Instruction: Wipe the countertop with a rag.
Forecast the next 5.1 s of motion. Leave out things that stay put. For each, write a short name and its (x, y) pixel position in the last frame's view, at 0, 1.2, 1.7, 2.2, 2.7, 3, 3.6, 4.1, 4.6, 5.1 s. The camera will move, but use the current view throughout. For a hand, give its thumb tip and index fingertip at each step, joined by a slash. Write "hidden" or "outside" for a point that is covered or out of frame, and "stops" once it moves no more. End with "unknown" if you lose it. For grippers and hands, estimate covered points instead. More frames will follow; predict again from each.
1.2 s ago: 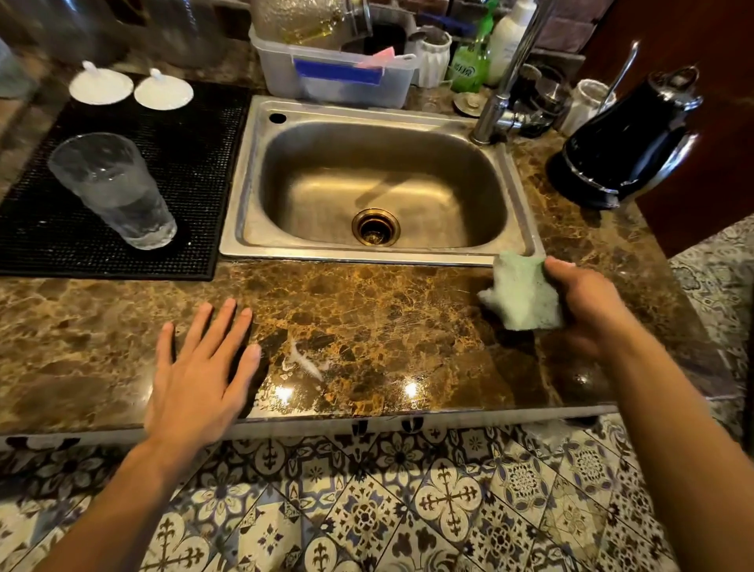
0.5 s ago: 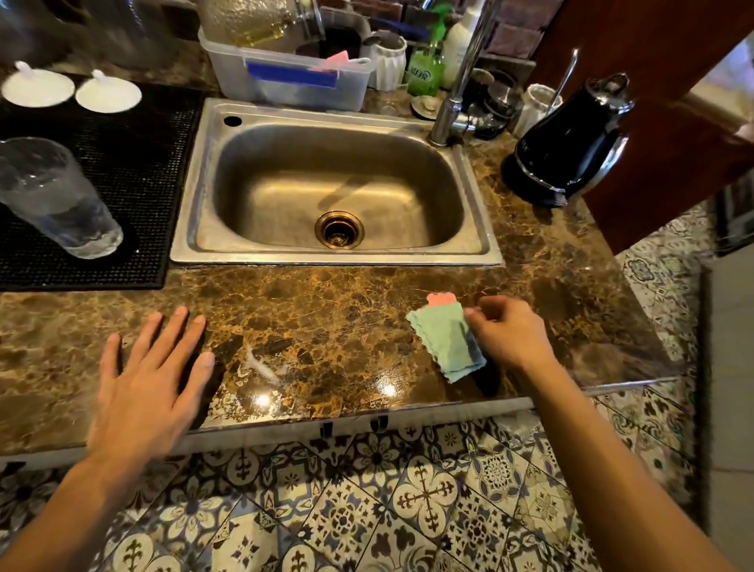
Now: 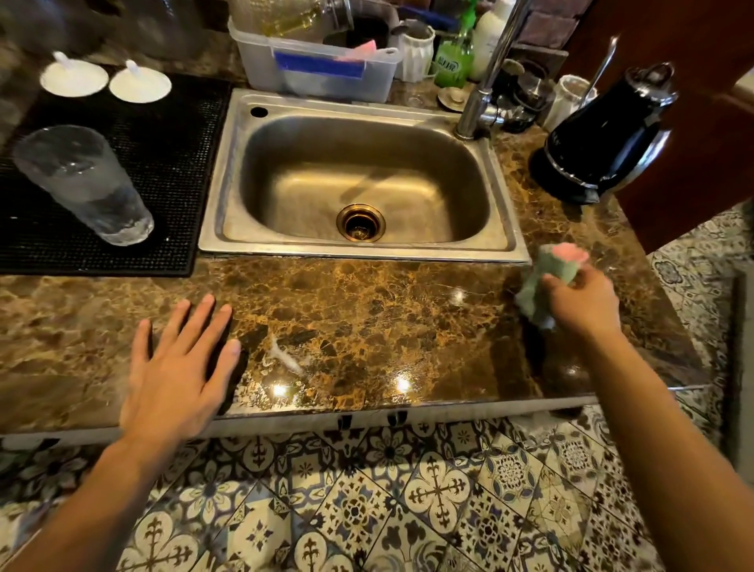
green and pink rag: (551, 281) (389, 270) (278, 426) (513, 329) (258, 392) (230, 398) (383, 410) outside outside outside
left hand: (232, 341)/(220, 306) (198, 338)/(203, 311) (187, 335)/(195, 311) (193, 337)/(196, 313) (177, 334)/(199, 315) (144, 328)/(212, 338) (390, 425)/(384, 349) outside outside outside
right hand: (549, 281)/(549, 274) (374, 274)/(371, 259) (283, 460)/(252, 447) (516, 337)/(503, 321) (247, 402)/(237, 399) (249, 384)/(233, 375) (431, 369)/(379, 347) outside outside outside

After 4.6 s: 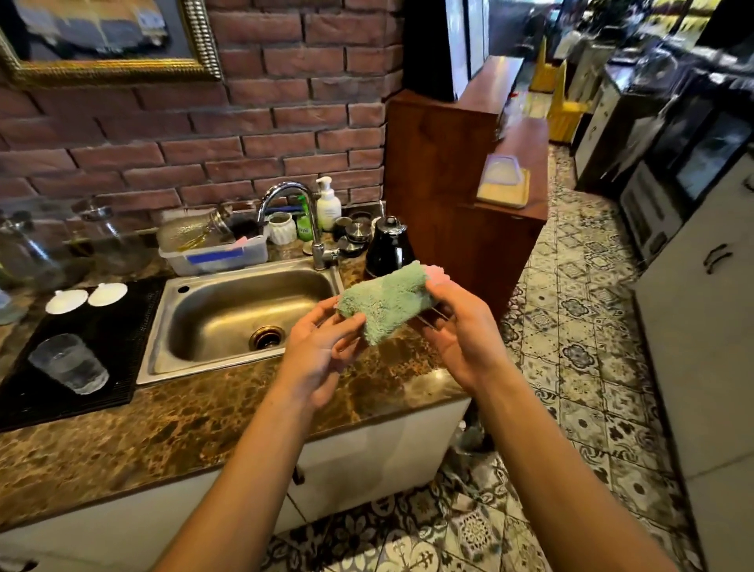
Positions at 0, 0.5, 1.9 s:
green and pink rag: (389, 301) (401, 282) (413, 363)
left hand: (364, 323)/(354, 299) (381, 286)/(375, 269) (404, 370)/(390, 356)
right hand: (427, 284)/(412, 276) (433, 273)/(427, 270) (435, 360)/(429, 352)

